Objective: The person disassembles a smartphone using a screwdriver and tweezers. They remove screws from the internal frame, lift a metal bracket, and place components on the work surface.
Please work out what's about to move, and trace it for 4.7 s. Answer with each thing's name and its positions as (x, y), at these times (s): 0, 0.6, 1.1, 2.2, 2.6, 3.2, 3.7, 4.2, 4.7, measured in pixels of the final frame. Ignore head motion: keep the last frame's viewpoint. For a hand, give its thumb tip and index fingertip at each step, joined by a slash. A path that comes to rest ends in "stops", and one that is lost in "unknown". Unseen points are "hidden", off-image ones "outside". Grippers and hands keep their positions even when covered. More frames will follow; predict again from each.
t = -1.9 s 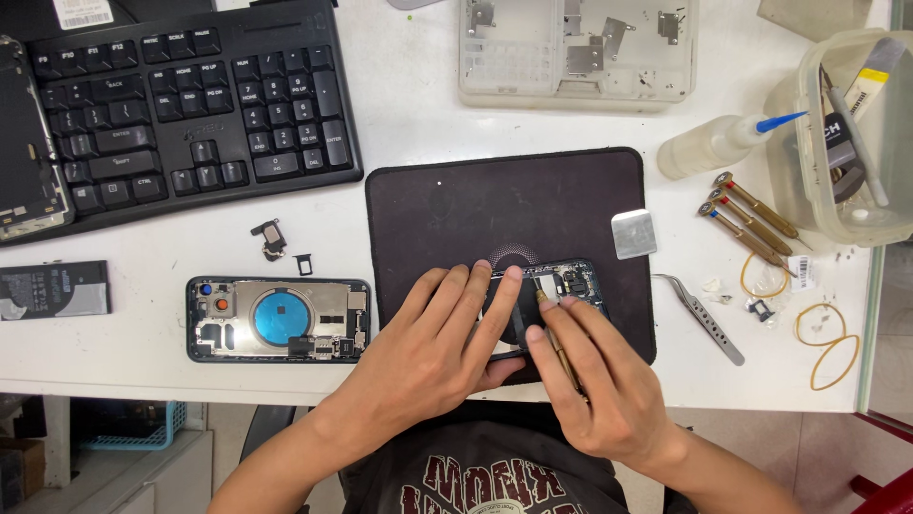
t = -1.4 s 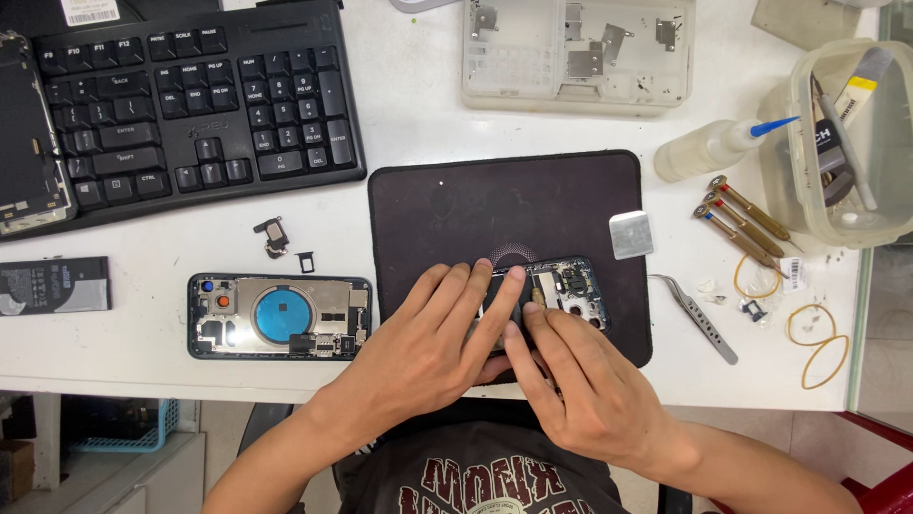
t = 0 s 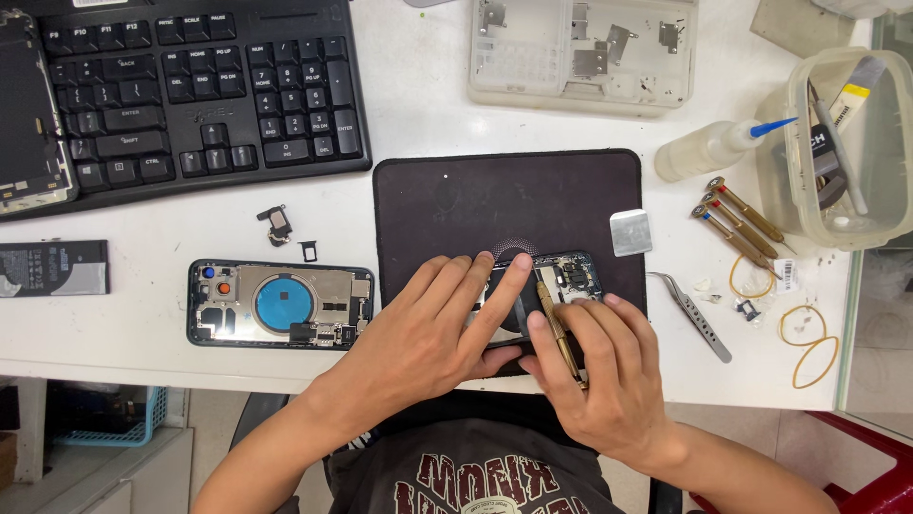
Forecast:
brass precision screwdriver: (559, 331) (566, 334) (567, 337) (614, 323) (638, 327) (648, 324) (608, 317) (588, 332) (585, 336)
tiny silver screw: hidden hidden hidden (534, 295) (514, 263) (484, 216) (458, 176) stops
left hand: (518, 352)/(520, 259) (517, 355)/(516, 258) (515, 355)/(514, 257) (522, 336)/(521, 272) (485, 259)/(485, 245) (455, 185)/(466, 156) (535, 347)/(534, 258) (546, 348)/(540, 259) (547, 349)/(542, 262)
right hand: (536, 344)/(532, 315) (552, 341)/(538, 316) (557, 348)/(535, 323) (630, 336)/(644, 304) (651, 336)/(671, 304) (666, 338)/(691, 310) (621, 347)/(627, 341) (576, 345)/(576, 321) (564, 338)/(564, 319)

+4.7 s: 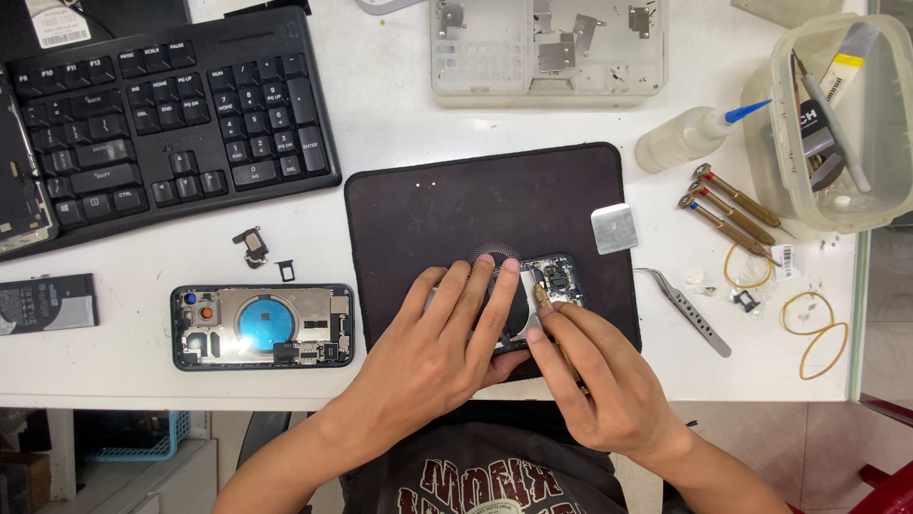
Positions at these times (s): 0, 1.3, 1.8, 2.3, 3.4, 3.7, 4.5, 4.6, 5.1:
brass precision screwdriver: (559, 338) (550, 326) (546, 338) (553, 339) (587, 311) (590, 316) (610, 318) stops
left hand: (524, 354)/(508, 266) (514, 353)/(510, 260) (511, 355)/(508, 260) (512, 357)/(507, 261) (510, 348)/(509, 271) (505, 322)/(509, 274) (435, 189)/(442, 178) (432, 195)/(445, 175) (490, 334)/(483, 251)
right hand: (540, 341)/(535, 323) (544, 344)/(521, 322) (528, 359)/(511, 329) (544, 354)/(519, 327) (591, 319)/(591, 292) (597, 327)/(596, 301) (623, 329)/(630, 295) (625, 330)/(631, 296) (635, 340)/(652, 321)

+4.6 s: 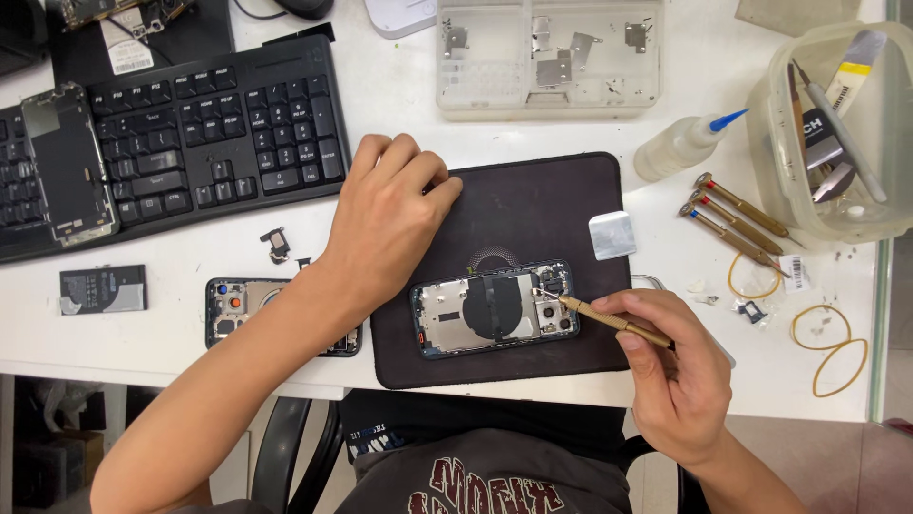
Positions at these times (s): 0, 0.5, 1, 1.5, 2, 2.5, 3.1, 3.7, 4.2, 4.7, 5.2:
brass precision screwdriver: (611, 318) (615, 321) (586, 310) (578, 305) (575, 304) (574, 305) (573, 306) (567, 313) (568, 331) (577, 326) (565, 331)
left hand: (441, 201)/(452, 183) (492, 331)/(484, 251) (528, 346)/(509, 267) (529, 349)/(510, 266) (527, 350)/(510, 266) (527, 352)/(509, 264) (526, 352)/(509, 264) (527, 353)/(509, 267) (519, 355)/(511, 268) (520, 352)/(504, 261) (520, 354)/(505, 261)
right hand: (625, 330)/(630, 296) (635, 341)/(649, 320) (599, 330)/(595, 315) (593, 326)/(582, 306) (589, 323)/(581, 303) (592, 325)/(579, 305) (589, 325)/(580, 306) (564, 332)/(557, 305) (562, 339)/(545, 310) (564, 333)/(549, 302) (548, 345)/(536, 310)

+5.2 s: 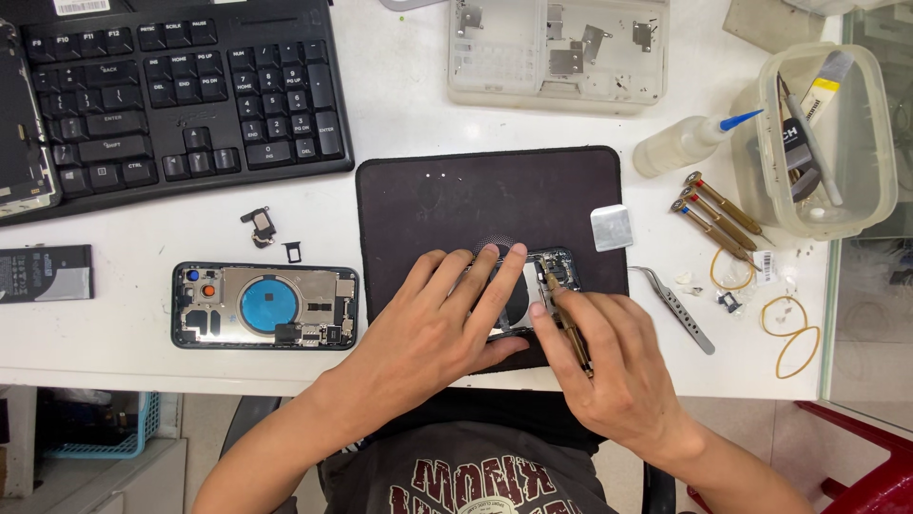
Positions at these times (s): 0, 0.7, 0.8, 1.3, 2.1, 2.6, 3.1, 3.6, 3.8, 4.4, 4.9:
brass precision screwdriver: (568, 323) (567, 323) (573, 318) (566, 327) (568, 327) (571, 325) (605, 307) (605, 306) (607, 306) (614, 326) (647, 316)
left hand: (523, 345)/(515, 249) (518, 344)/(512, 250) (518, 345)/(512, 250) (518, 346)/(511, 252) (520, 348)/(513, 254) (517, 346)/(508, 249) (512, 353)/(507, 255) (513, 353)/(508, 255) (514, 355)/(508, 257) (520, 325)/(532, 298) (437, 196)/(414, 204)
right hand: (548, 336)/(541, 301) (560, 333)/(544, 302) (569, 327)/(553, 293) (555, 341)/(540, 307) (559, 336)/(540, 300) (563, 333)/(544, 299) (610, 319)/(615, 290) (609, 315)/(611, 283) (609, 315)/(613, 283) (633, 338)/(631, 297) (663, 326)/(673, 287)

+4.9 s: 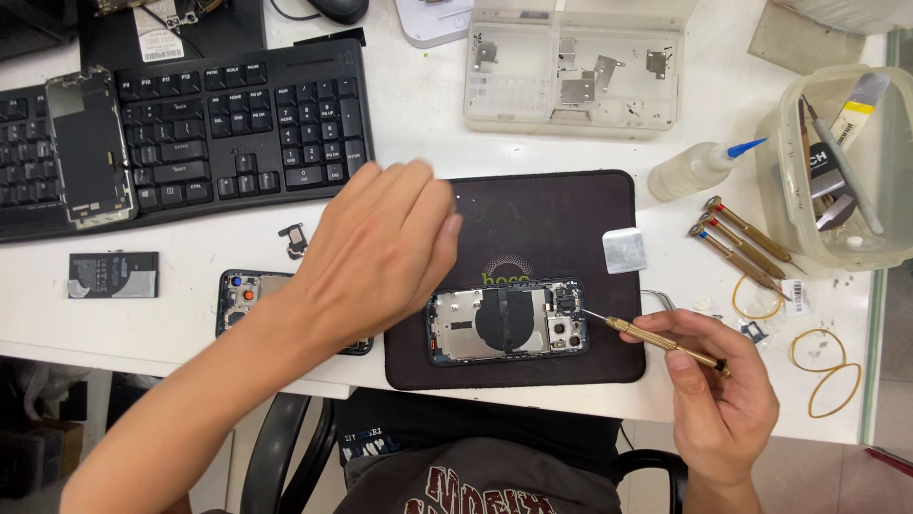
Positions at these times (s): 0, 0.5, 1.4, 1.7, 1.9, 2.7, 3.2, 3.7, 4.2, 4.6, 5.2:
brass precision screwdriver: (659, 341) (665, 343) (665, 341) (673, 336) (678, 340) (709, 363) (581, 380) (684, 373) (720, 318) (713, 299) (713, 299)
phone frame with black charging coil: (506, 321) (506, 321) (506, 321) (515, 312) (542, 345) (540, 346) (566, 347) (558, 347) (557, 351) stops
curved metal tweezers: (665, 301) (665, 301) (665, 301) (665, 301) (665, 301) (665, 301) (665, 301) (665, 301) (665, 301) (703, 300) (660, 287)
left hand: (449, 222)/(428, 230) (468, 203)/(485, 186) (486, 270)/(490, 229) (506, 372)/(491, 263) (554, 402)/(522, 281) (497, 377)/(516, 292) (528, 399)/(513, 296) (523, 403)/(512, 297) (514, 409)/(517, 304) (514, 410)/(523, 310) (517, 407)/(521, 311)
right hand: (675, 352)/(685, 314) (677, 353)/(689, 317) (681, 347)/(704, 306) (694, 344)/(710, 308) (697, 345)/(715, 310) (733, 376)/(760, 352) (583, 393)/(578, 383) (700, 395)/(737, 372) (725, 334)/(717, 314) (683, 332)/(697, 316) (653, 339)/(631, 319)

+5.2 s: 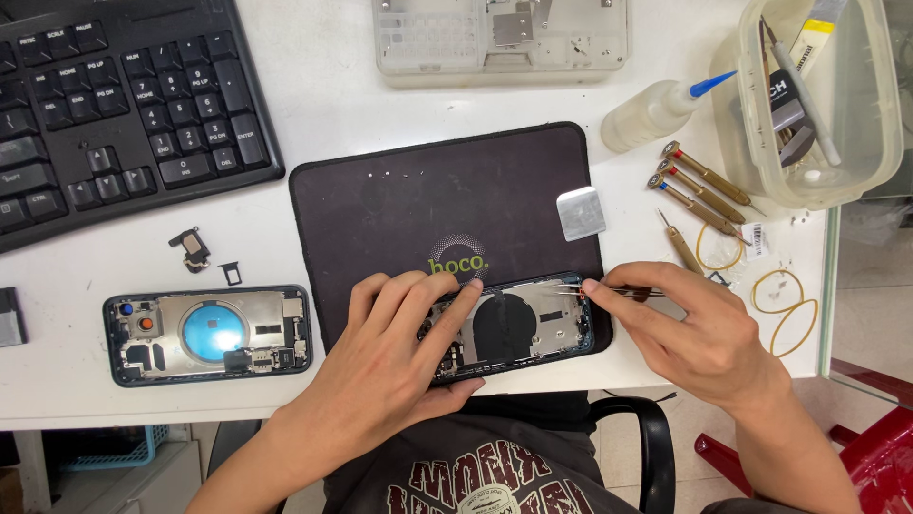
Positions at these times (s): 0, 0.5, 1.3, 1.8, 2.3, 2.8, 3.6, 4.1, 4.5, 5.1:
phone frame with black charging coil: (506, 328) (508, 328) (510, 332) (510, 330) (507, 335) (517, 346) (509, 335) (515, 320) stops
curved metal tweezers: (616, 290) (616, 288) (575, 290) (573, 289) (587, 286) (613, 328) (607, 300) (625, 256) (631, 247) (634, 255)
phone housing with blue disc: (208, 334) (208, 334) (208, 334) (208, 334) (208, 334) (208, 334) (208, 334) (208, 334) (184, 349) (244, 370)
left hand: (476, 391)/(470, 287) (477, 392)/(471, 288) (475, 397)/(466, 268) (470, 391)/(470, 269) (470, 387)/(470, 268) (467, 372)/(490, 323) (442, 406)/(439, 295) (132, 439)/(99, 322) (108, 446)/(30, 312) (152, 427)/(106, 479)
right hand: (617, 301)/(592, 283) (617, 297)/(592, 279) (581, 302)/(555, 280) (576, 303)/(551, 275) (586, 302)/(575, 274) (612, 329)/(599, 304) (607, 303)/(586, 280) (630, 274)/(626, 252) (633, 267)/(630, 246) (631, 267)/(628, 240)

